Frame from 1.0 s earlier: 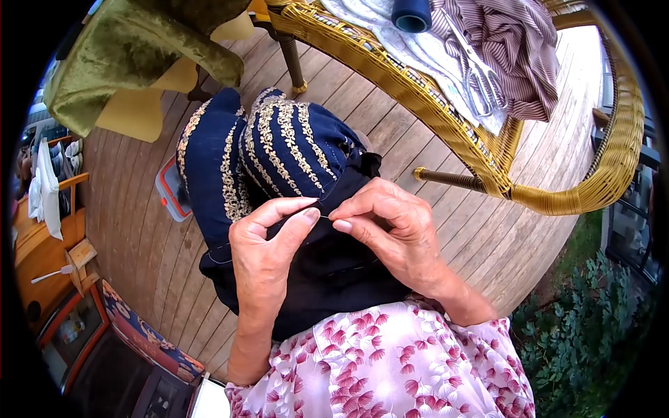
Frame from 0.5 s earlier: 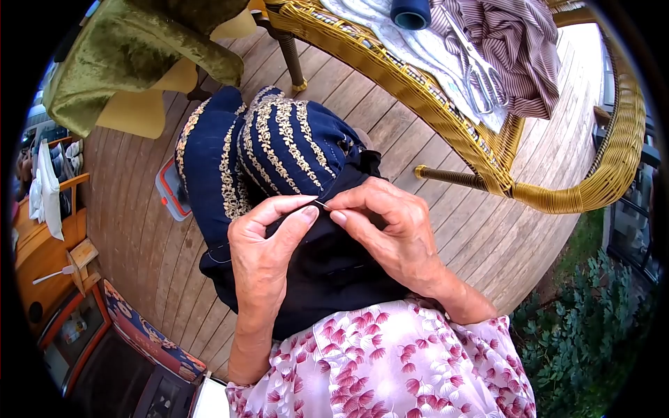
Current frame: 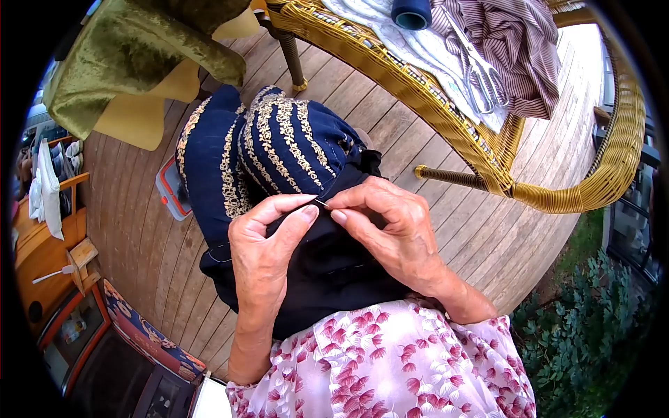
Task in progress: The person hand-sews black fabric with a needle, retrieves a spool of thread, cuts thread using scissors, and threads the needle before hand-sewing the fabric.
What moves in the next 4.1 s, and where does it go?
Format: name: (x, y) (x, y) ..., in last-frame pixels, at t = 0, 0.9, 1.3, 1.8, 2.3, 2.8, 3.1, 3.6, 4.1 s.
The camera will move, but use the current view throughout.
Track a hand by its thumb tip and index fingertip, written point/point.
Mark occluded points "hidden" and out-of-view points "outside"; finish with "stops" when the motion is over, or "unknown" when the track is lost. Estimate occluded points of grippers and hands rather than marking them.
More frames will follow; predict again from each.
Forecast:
black fabric: (329, 270) (329, 269) (329, 270) (336, 274) (338, 257) (333, 255) (334, 255) (327, 268) (327, 268)
sewing needle: (322, 203) (320, 205) (319, 206) (314, 208) (442, 51) (364, 148) (341, 179) (319, 209) hidden
left hand: (311, 210)/(313, 197) (308, 211)/(304, 202) (310, 212)/(305, 205) (309, 223)/(311, 215) (308, 211)/(310, 199) stops
right hand: (340, 214)/(337, 203) (339, 218)/(336, 208) (338, 218)/(335, 207) (328, 212)/(328, 196) (544, 8)/(499, 10) unknown

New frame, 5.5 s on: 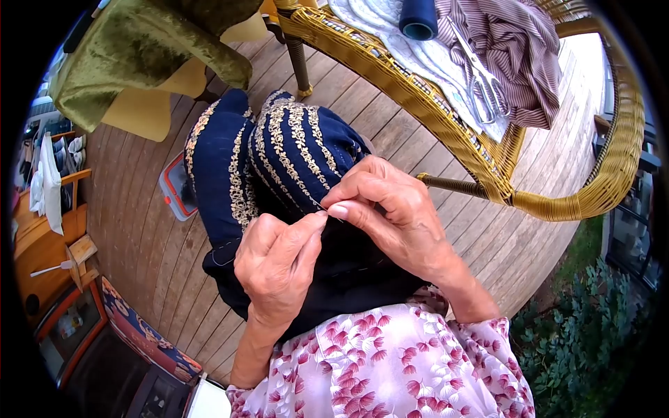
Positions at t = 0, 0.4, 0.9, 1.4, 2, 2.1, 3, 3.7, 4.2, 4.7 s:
black fabric: (337, 274) (338, 266) (341, 272) (337, 259) (336, 268) (335, 268) hidden (335, 273) (335, 266) (331, 272)
sewing needle: (320, 207) (315, 203) (316, 203) (323, 204) (330, 206) (327, 211) (320, 208) (319, 207) (341, 195) (321, 211)
right hand: (337, 208)/(338, 200) (357, 158)/(361, 165) (324, 200)/(327, 192) (584, 92)/(575, 72) (352, 218)/(349, 207) (348, 222)/(346, 210) (340, 224)/(339, 210) (333, 214)/(334, 202) (343, 187)/(343, 183) (339, 227)/(337, 214)

